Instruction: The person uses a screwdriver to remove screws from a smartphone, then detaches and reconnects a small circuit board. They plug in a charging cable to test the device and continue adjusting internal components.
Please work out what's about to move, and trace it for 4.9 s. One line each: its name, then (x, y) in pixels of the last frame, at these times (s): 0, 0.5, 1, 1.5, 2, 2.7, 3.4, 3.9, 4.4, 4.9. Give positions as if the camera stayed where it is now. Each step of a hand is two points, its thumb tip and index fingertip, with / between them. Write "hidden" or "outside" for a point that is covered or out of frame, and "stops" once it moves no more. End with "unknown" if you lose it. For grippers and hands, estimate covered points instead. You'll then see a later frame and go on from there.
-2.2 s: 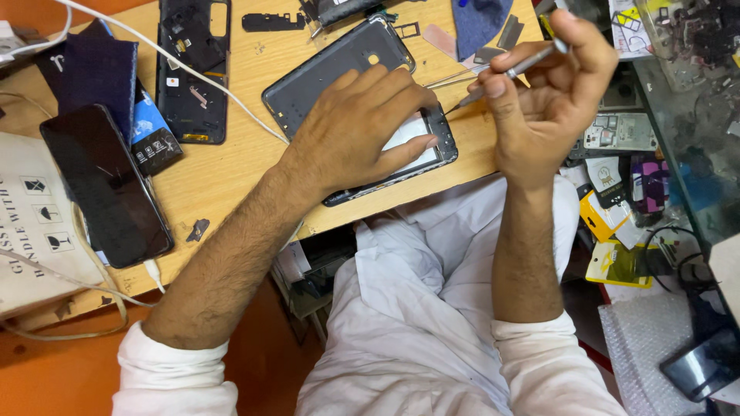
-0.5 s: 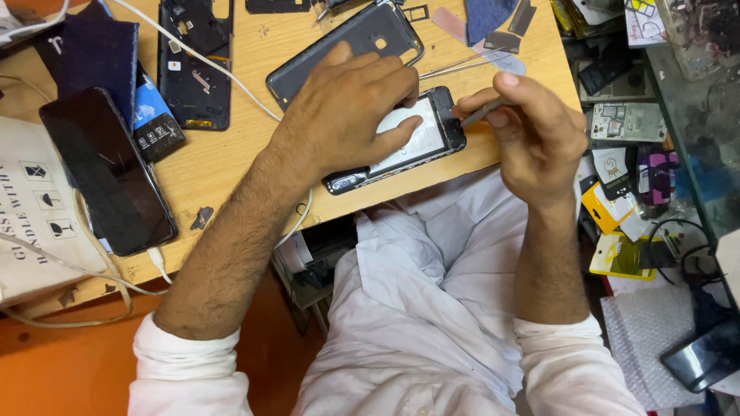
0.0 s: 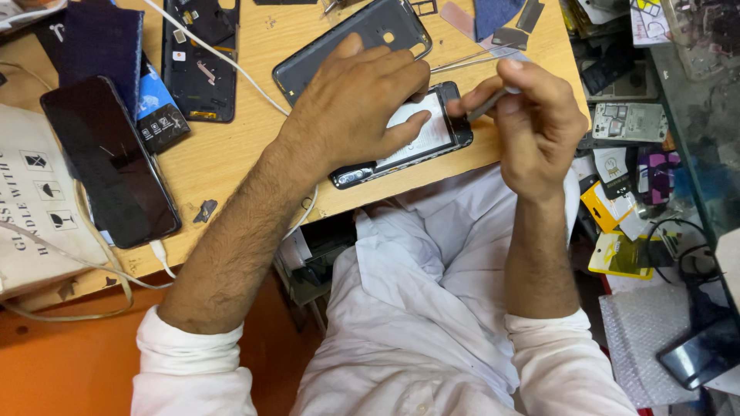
silver precision screwdriver: (488, 104) (486, 103) (526, 112) (554, 78) (531, 156) (493, 194) (508, 180) (533, 78) (495, 35) (546, 183)
small black speaker module: (456, 114) (456, 114) (456, 114) (456, 114) (456, 114) (456, 114) (457, 113) (441, 37) (408, 25) (408, 25)
left hand: (426, 121)/(414, 91) (427, 122)/(417, 94) (445, 131)/(436, 112) (408, 82)/(389, 71) (433, 129)/(433, 100) (437, 150)/(438, 116) (450, 121)/(449, 94) (437, 34)/(422, 24) outside/(366, 9) (447, 117)/(448, 105)
right hand: (504, 96)/(514, 61) (496, 100)/(511, 65) (495, 116)/(584, 66) (531, 87)/(648, 40) (513, 152)/(597, 160) (482, 188)/(512, 209) (502, 174)/(544, 192) (503, 61)/(537, 29) (462, 28)/(465, 11) (517, 149)/(475, 138)

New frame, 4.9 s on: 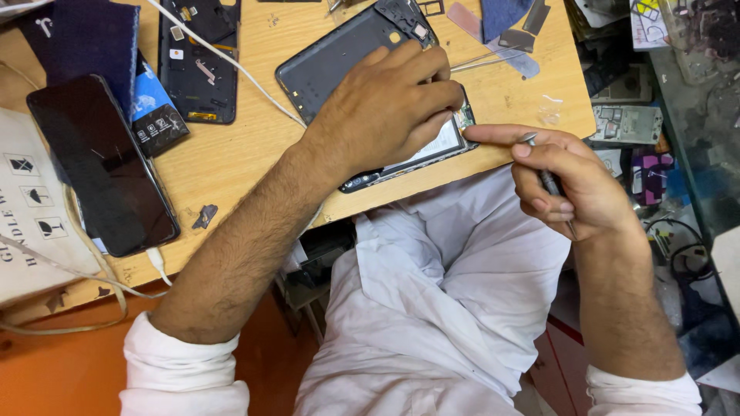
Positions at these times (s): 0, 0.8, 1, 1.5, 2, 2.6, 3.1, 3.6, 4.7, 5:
silver precision screwdriver: (550, 185) (554, 149) (552, 148) (536, 158) (498, 102) (495, 92) hidden hidden outside outside
opened black smartphone with white battery: (407, 139) (406, 139) (405, 138) (406, 143) (407, 140) (405, 142) (384, 143) stops
small green circuit board: (465, 116) (465, 116) (465, 116) (465, 116) (460, 103) (459, 104) (453, 63) (433, 21) (361, 80) (360, 106)
black Infinix smartphone with open back: (102, 164) (102, 164) (102, 164) (102, 164) (102, 164) (102, 164) (102, 164) (102, 164) (23, 120) (30, 117)
left hand: (449, 117)/(450, 104) (445, 114)/(448, 101) (446, 113)/(447, 101) (441, 113)/(448, 98) (441, 115)/(448, 90) (438, 114)/(443, 94) (453, 67)/(442, 62) (423, 37)/(411, 33) (106, 147)/outside (103, 151)/outside
right hand: (521, 150)/(477, 138) (512, 124)/(470, 124) (516, 119)/(475, 123) (502, 137)/(464, 134) (460, 109)/(493, 97) (474, 105)/(491, 98) (486, 35)/(500, 59) (444, 19)/outside (383, 91)/(379, 76) (376, 106)/(366, 84)

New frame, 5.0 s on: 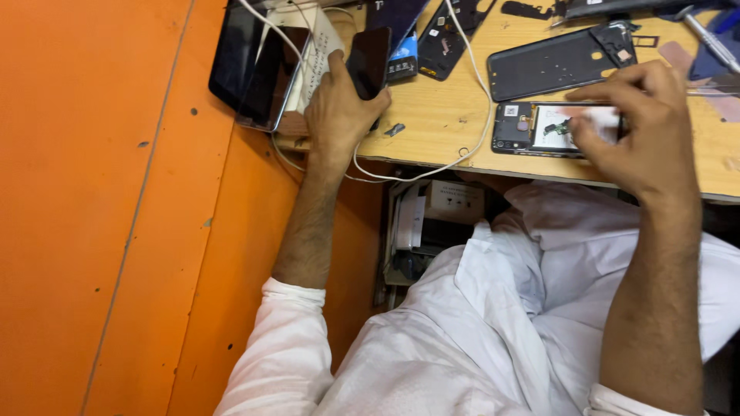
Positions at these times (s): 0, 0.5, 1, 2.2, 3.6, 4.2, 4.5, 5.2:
black Infinix smartphone with open back: (368, 67) (384, 81) (538, 159) (579, 208) (714, 275) (687, 291) stops
small green circuit board: hidden hidden hidden hidden hidden (659, 341) (666, 348) (667, 353)
white charging cable: (483, 88) (480, 92) (493, 79) (524, 101) (526, 116) (545, 132) stops
left hand: (390, 94)/(337, 52) (402, 128)/(348, 70) (505, 229)/(468, 146) (515, 255)/(503, 248) (532, 298)/(532, 268) (619, 327)/(645, 316) (632, 335)/(651, 320) (631, 326)/(649, 322)
right hand: (580, 126)/(582, 108) (501, 161)/(504, 135) (512, 195)/(557, 144) (550, 251)/(627, 210) (724, 316)/(712, 259) outside/(683, 275) outside/(686, 282) outside/(684, 283)

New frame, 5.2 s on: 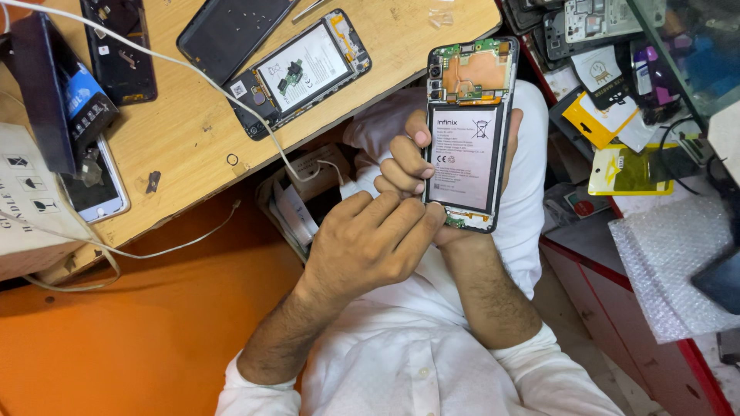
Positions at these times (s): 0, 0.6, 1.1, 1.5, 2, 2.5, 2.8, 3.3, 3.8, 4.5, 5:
black Infinix smartphone with open back: (471, 135) (468, 141) (466, 141) (464, 144) (463, 147) (461, 144) (465, 140) (462, 140) (474, 136) (464, 100) (513, 132)
small green circuit board: (456, 221) (449, 228) (447, 227) (444, 229) (440, 228) (439, 227) (443, 223) (450, 225) (395, 208) (329, 188) (395, 33)
left hand: (425, 217)/(430, 204) (422, 217)/(425, 209) (431, 229)/(421, 215) (424, 230)/(421, 210) (426, 232)/(419, 210) (425, 228)/(419, 209) (424, 226)/(427, 205) (448, 244)/(444, 215) (404, 228)/(390, 216) (328, 190)/(321, 181) (414, 66)/(415, 39)
right hand: (524, 113)/(432, 150) (521, 121)/(426, 154) (519, 120)/(426, 154) (515, 123)/(422, 157) (514, 126)/(422, 157) (510, 122)/(419, 155) (511, 118)/(426, 152) (506, 117)/(424, 148) (541, 113)/(423, 141) (520, 70)/(447, 81) (571, 109)/(495, 112)

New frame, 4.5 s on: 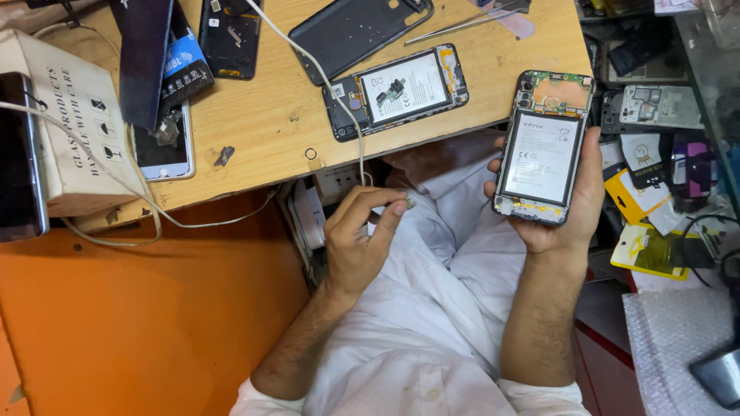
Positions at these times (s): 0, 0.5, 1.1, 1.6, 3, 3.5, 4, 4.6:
small green circuit board: (390, 92) (390, 92) (407, 91) (496, 242) (507, 248) (500, 242) (503, 248) (501, 250)
black Infinix smartphone with open back: (545, 148) (581, 188) (555, 185) (590, 183) (586, 191) stops
small green circuit board: (408, 201) (501, 74) (510, 78) stops
left hand: (405, 202)/(400, 192) (514, 108)/(526, 85) (422, 99)/(415, 85) (492, 241)/(504, 222) (499, 252)/(505, 236) (495, 250)/(490, 221) (493, 249)/(488, 228) (488, 250)/(488, 233)
right hand: (608, 135)/(533, 127) (643, 180)/(567, 165) (620, 186)/(540, 158) (650, 210)/(579, 158) (643, 222)/(573, 166) stops

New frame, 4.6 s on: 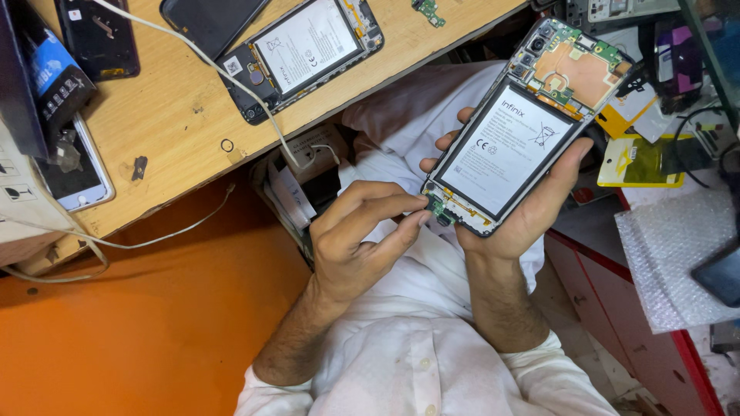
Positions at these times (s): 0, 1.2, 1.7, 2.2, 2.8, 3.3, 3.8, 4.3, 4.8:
small green circuit board: (443, 211) (445, 209) (437, 210) (384, 199) (370, 159) (372, 154) (378, 158) (373, 156) (361, 157)
black Infinix smartphone with open back: (526, 128) (527, 128) (502, 123) (413, 111) (370, 85) (364, 82) (370, 84) (364, 82) (358, 86)
left hand: (426, 215)/(418, 198) (430, 214)/(421, 203) (419, 218)/(418, 203) (361, 198)/(365, 192) (344, 165)/(343, 149) (356, 161)/(346, 150) (356, 167)/(356, 156) (359, 168)/(353, 155) (352, 162)/(337, 142)
right hand: (592, 153)/(507, 103) (594, 156)/(500, 107) (574, 139)/(481, 99) (480, 78)/(384, 82) (445, 78)/(418, 75) (375, 165)/(387, 151) (379, 171)/(400, 155) (389, 157)/(397, 148) (370, 170)/(384, 150)

